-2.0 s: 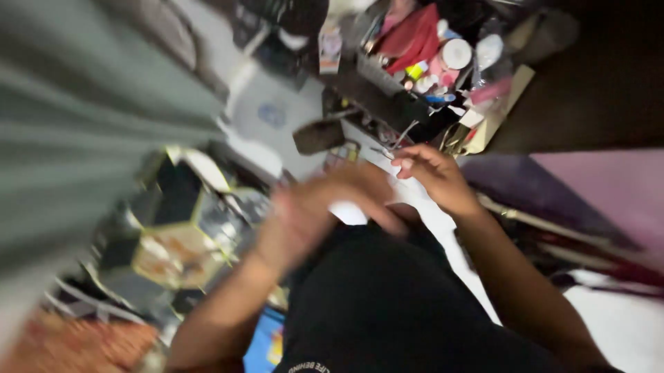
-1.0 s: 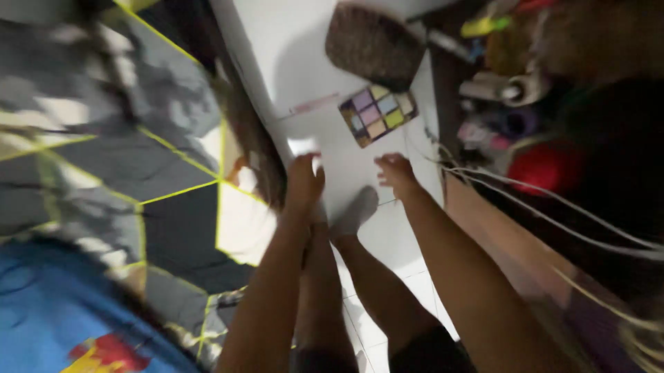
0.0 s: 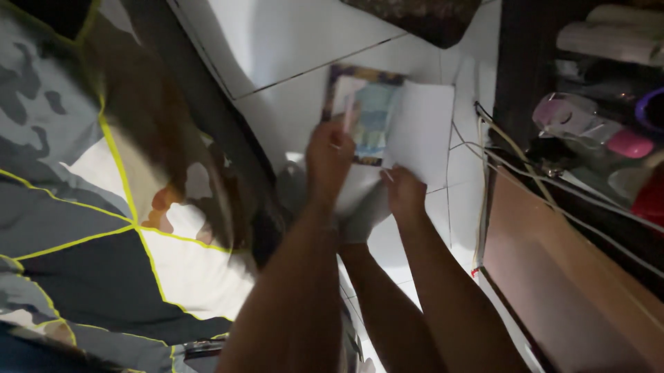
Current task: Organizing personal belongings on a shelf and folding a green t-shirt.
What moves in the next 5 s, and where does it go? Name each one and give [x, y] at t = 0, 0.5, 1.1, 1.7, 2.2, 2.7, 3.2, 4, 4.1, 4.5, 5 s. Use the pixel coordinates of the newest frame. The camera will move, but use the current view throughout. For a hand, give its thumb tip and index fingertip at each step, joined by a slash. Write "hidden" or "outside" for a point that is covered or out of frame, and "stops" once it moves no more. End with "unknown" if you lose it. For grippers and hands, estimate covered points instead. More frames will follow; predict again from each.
blue and gold patterned notebook: [389, 122] [364, 118] [358, 105] [338, 102] [399, 135] [333, 137] [311, 129] [285, 105] [289, 103] [302, 103] [304, 102]
pink pen: [349, 112] [363, 123] [352, 101] hidden hidden hidden hidden hidden hidden hidden hidden
brown patterned pouch: [420, 17] [420, 17] [420, 17] [420, 17] [420, 17] [420, 17] outside [483, 127] [612, 197] outside outside
left hand: [346, 137]/[342, 129] [332, 141]/[319, 138] [317, 133]/[310, 133] [326, 137]/[329, 141] [381, 194]/[372, 180] [314, 174]/[310, 160] [294, 158]/[290, 141] [279, 141]/[273, 131] [282, 141]/[275, 129] [294, 140]/[282, 124] [295, 140]/[278, 127]
right hand: [397, 169]/[402, 162] [417, 161]/[418, 152] [398, 155]/[399, 142] [352, 151]/[354, 127] [417, 156]/[421, 138] [416, 78]/[411, 80] [405, 34]/[409, 30] [415, 210]/[429, 189] [474, 259]/[490, 236] outside outside

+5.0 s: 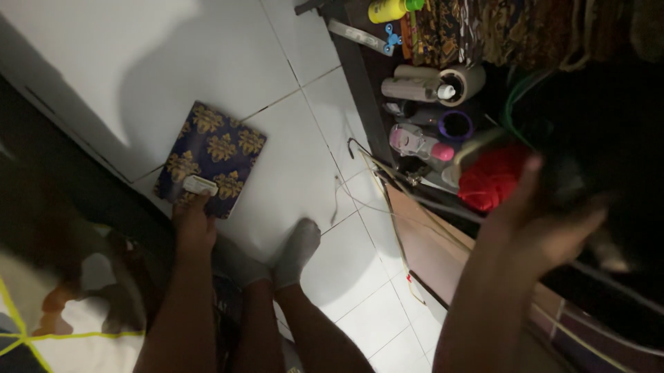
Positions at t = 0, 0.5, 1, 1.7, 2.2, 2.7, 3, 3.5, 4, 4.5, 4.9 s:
blue and gold patterned notebook: [212, 159] [210, 156] [237, 162] [517, 152] [592, 222] hidden hidden hidden hidden hidden hidden
left hand: [209, 194]/[189, 186] [209, 192]/[191, 181] [222, 197]/[205, 185] [488, 193]/[476, 169] [604, 248]/[600, 210] [573, 199]/[577, 191] [577, 190]/[580, 178] [516, 175]/[522, 153] [483, 173]/[486, 160] [126, 231]/[166, 194] outside/[150, 347]
right hand: [604, 195]/[602, 170] [619, 127]/[621, 103] [511, 148]/[523, 150] [434, 232]/[444, 230] [429, 219]/[451, 196] [419, 217]/[427, 201] [411, 216]/[420, 198] [449, 184]/[460, 174] [453, 191]/[456, 178] [337, 160]/[327, 127] outside

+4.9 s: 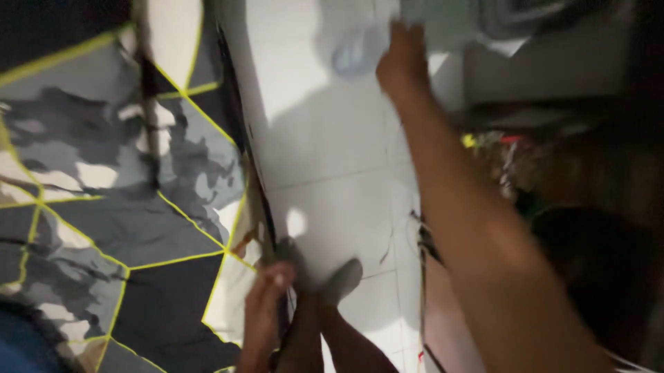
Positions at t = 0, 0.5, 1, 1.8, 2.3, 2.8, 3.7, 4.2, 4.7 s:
clear plastic bottle with blue cap: [360, 53] [434, 217] hidden hidden hidden hidden hidden hidden hidden
left hand: [279, 278]/[286, 269] [339, 321]/[331, 289] unknown
right hand: [390, 51]/[393, 29] [463, 216]/[482, 169] unknown

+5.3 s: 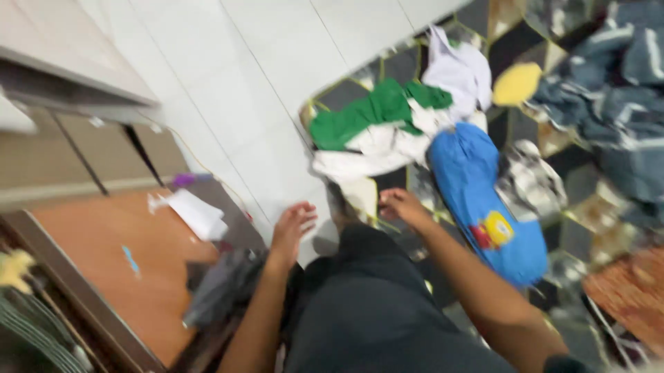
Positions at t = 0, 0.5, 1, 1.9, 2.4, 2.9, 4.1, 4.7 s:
green garment with black belt: [373, 112] [373, 112] [373, 112] [393, 78] [366, 15] outside outside outside
left hand: [300, 212]/[307, 206] [286, 127]/[292, 126] [285, 67]/[287, 73] [362, 78]/[370, 69] outside outside outside outside
right hand: [386, 197]/[382, 195] [355, 139]/[355, 138] [353, 132]/[352, 136] [367, 72]/[369, 68] [391, 127]/[376, 126] [340, 21]/[355, 10] outside outside

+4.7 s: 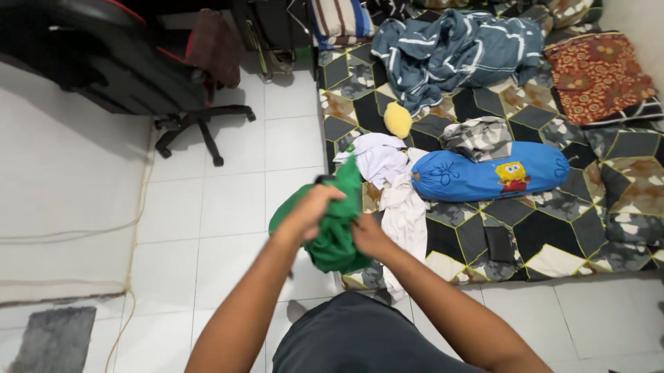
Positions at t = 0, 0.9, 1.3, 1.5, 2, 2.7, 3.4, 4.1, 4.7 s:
green garment with black belt: [330, 228] [399, 244] [369, 226] [327, 204] [247, 169] [361, 253] [360, 187] [371, 233] [348, 243]
left hand: [342, 195]/[349, 201] [423, 297]/[424, 286] [364, 215]/[359, 209] [270, 161]/[266, 167] [250, 144]/[244, 151] [315, 231]/[307, 216] [330, 172]/[327, 148] [362, 218]/[357, 232] [368, 209]/[363, 226]
right hand: [351, 218]/[342, 213] [338, 232]/[331, 229] [340, 216]/[332, 213] [363, 210]/[354, 207] [468, 186]/[467, 183] [334, 213]/[328, 200] [404, 181]/[406, 163] [473, 207]/[466, 195] [382, 219]/[364, 198]

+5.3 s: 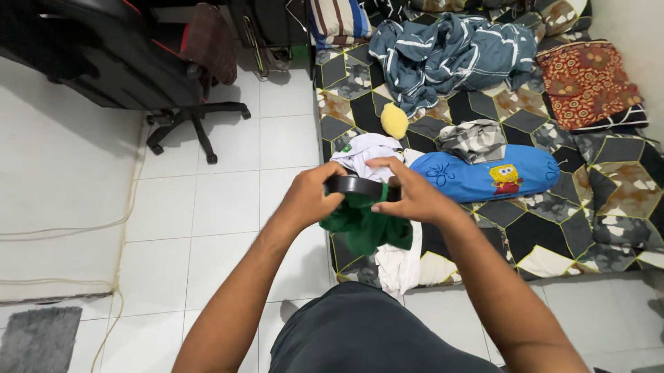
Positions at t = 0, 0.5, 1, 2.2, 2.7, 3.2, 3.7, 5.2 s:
green garment with black belt: [365, 216] [361, 226] [376, 227] [379, 214] [378, 206] [374, 204] [336, 177] [195, 249]
left hand: [340, 193]/[343, 176] [332, 194]/[338, 180] [336, 201]/[327, 191] [334, 204]/[332, 189] [364, 204]/[369, 206] [349, 204]/[347, 199] [210, 154]/[202, 147] [10, 241]/outside
right hand: [372, 210]/[378, 182] [388, 203]/[401, 199] [398, 195]/[411, 200] [409, 189]/[403, 183] [383, 179]/[383, 166] [405, 166]/[409, 158] [423, 167]/[429, 160] [373, 177]/[366, 183]

